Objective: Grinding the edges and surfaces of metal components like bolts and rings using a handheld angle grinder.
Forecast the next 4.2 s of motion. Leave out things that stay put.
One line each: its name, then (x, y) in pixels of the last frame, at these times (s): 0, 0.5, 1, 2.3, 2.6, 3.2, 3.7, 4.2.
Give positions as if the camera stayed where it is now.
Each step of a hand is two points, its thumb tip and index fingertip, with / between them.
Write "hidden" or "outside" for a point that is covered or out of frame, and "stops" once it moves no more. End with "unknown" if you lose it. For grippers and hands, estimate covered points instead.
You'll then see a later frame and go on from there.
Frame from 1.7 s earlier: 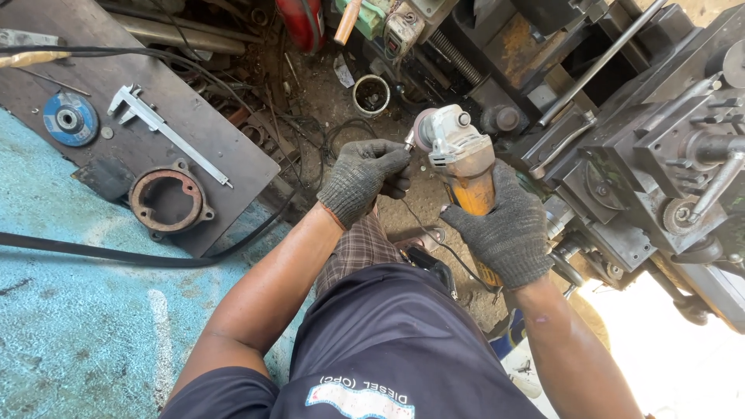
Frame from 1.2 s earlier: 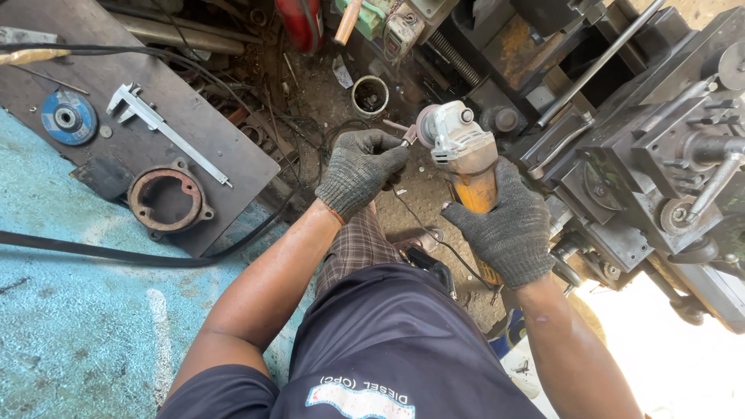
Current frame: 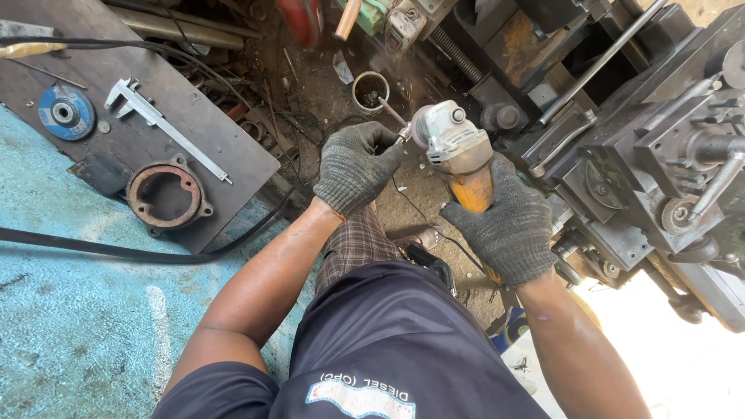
orange angle grinder: (469, 180) (466, 186) (467, 186) (468, 179) (487, 176) (476, 181) (471, 184) (499, 150)
small metal bolt: (403, 136) (398, 133) (400, 137) (400, 129) (396, 131) (398, 135) (386, 136) (105, 134)
left hand: (403, 138)/(400, 140) (402, 145)/(400, 143) (400, 146)/(398, 145) (393, 132)/(398, 135) (388, 137)/(398, 131) (391, 139)/(401, 138) (388, 135)/(396, 130) (131, 133)/(141, 139)
right hand: (436, 206)/(483, 157) (433, 214)/(478, 165) (439, 208)/(479, 171) (449, 200)/(476, 168) (456, 198)/(492, 166) (445, 204)/(475, 169) (442, 204)/(467, 171) (476, 173)/(509, 163)

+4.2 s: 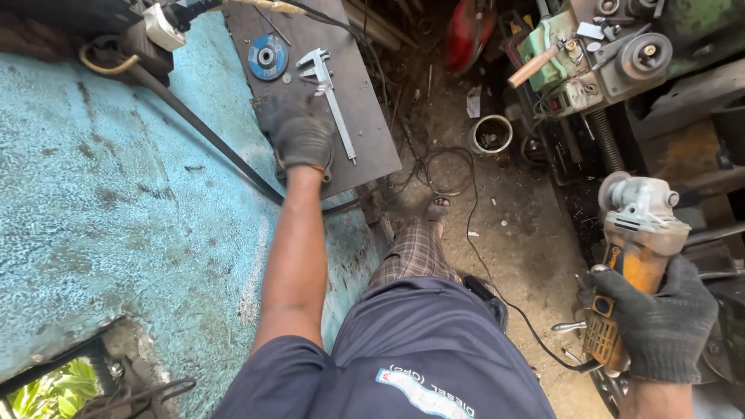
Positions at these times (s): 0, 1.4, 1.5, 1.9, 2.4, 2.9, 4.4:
orange angle grinder: (636, 258) (706, 357) (734, 395) outside outside (686, 366) (629, 301)
small metal bolt: (319, 92) hidden hidden (304, 100) stops
rusty metal ring: hidden (503, 218) (602, 271) (716, 371) (685, 344) (600, 252) (576, 225)
left hand: (319, 93)/(321, 101) (467, 219)/(487, 210) (565, 265)/(581, 263) (693, 355)/(706, 344) (665, 387)/(703, 304) (595, 296)/(609, 211) (578, 271)/(590, 186)
right hand: (598, 268)/(639, 275) (661, 364)/(707, 378) (683, 395)/(728, 407) outside outside (662, 376)/outside (591, 308)/(651, 294)

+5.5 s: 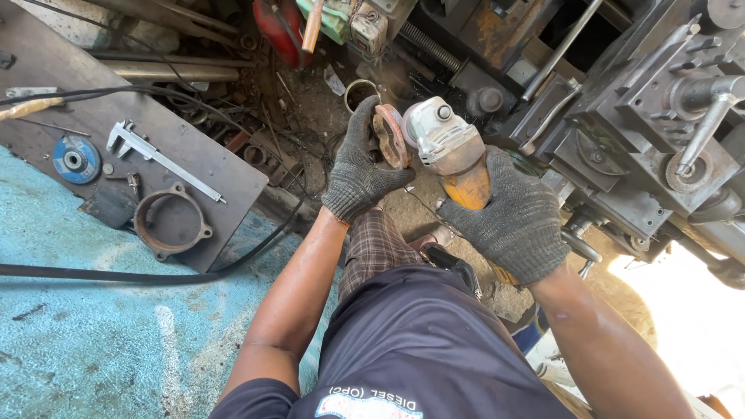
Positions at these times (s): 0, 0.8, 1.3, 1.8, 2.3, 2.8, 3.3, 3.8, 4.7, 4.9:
right hand: (436, 208)/(480, 155) (440, 194)/(481, 154) (431, 200)/(476, 150) (430, 202)/(475, 148) (432, 200)/(475, 152) (432, 201)/(475, 152) (429, 209)/(473, 157) (434, 203)/(474, 155) (436, 213)/(475, 165) (438, 217)/(475, 168)

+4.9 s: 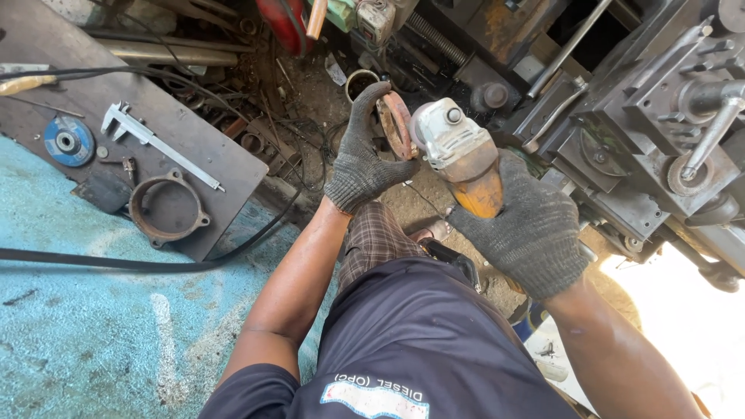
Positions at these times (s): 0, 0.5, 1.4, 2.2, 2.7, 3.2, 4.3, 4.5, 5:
orange angle grinder: (473, 177) (476, 180) (461, 161) (462, 164) (463, 165) (463, 171) (466, 172) (464, 170) (456, 162)
left hand: (422, 156)/(388, 81) (424, 154)/(384, 72) (410, 160)/(382, 89) (406, 159)/(376, 88) (410, 159)/(379, 87) (418, 164)/(380, 89) (417, 168)/(393, 100) (422, 167)/(388, 96) (408, 168)/(381, 98)
right hand: (444, 212)/(483, 163) (447, 214)/(488, 165) (440, 193)/(481, 147) (436, 200)/(483, 147) (439, 202)/(486, 148) (436, 205)/(482, 159) (438, 204)/(485, 162) (430, 202)/(483, 159) (431, 198)/(478, 152)

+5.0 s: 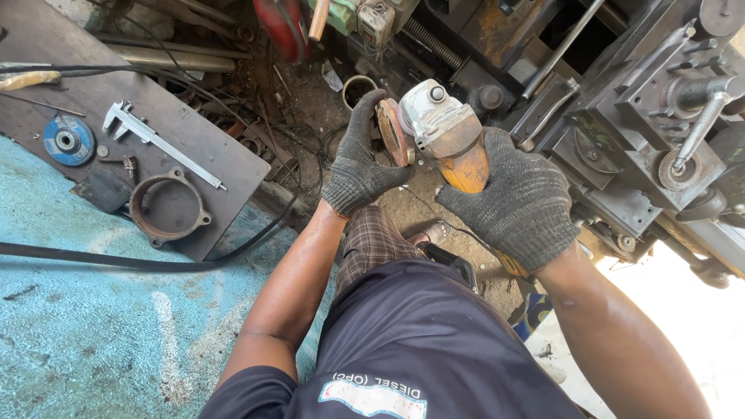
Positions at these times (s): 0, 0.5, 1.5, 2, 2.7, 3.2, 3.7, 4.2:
orange angle grinder: (460, 155) (460, 170) (468, 176) (471, 175) (473, 163) (473, 176) (478, 180) (488, 171)
rusty metal ring: (393, 133) (389, 127) (397, 126) (396, 122) (401, 128) (398, 124) (394, 120) (403, 116)
left hand: (412, 162)/(386, 94) (411, 153)/(381, 90) (417, 155)/(392, 88) (422, 155)/(388, 84) (424, 163)/(395, 89) (422, 158)/(392, 85) (418, 156)/(369, 77) (424, 147)/(392, 84)
right hand: (436, 190)/(481, 145) (423, 193)/(474, 170) (443, 213)/(485, 173) (444, 208)/(481, 163) (450, 195)/(491, 146) (447, 206)/(490, 156) (454, 215)/(496, 158) (460, 206)/(512, 154)

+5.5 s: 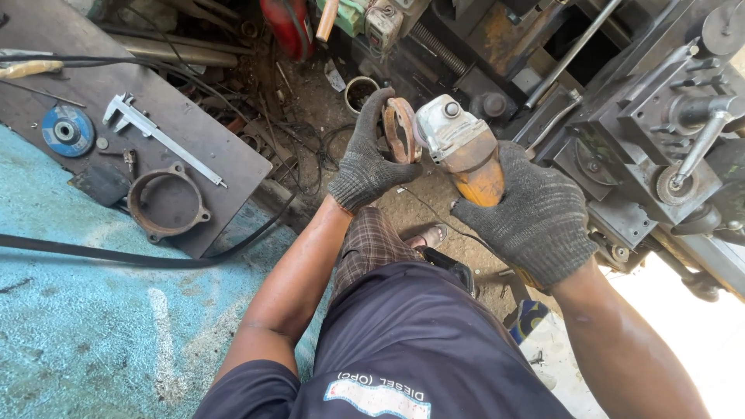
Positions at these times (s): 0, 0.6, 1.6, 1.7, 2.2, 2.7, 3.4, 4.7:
right hand: (446, 194)/(489, 157) (446, 201)/(487, 150) (448, 200)/(485, 155) (450, 202)/(488, 150) (445, 204)/(483, 152) (443, 193)/(482, 143) (453, 207)/(494, 144) (461, 202)/(505, 168)

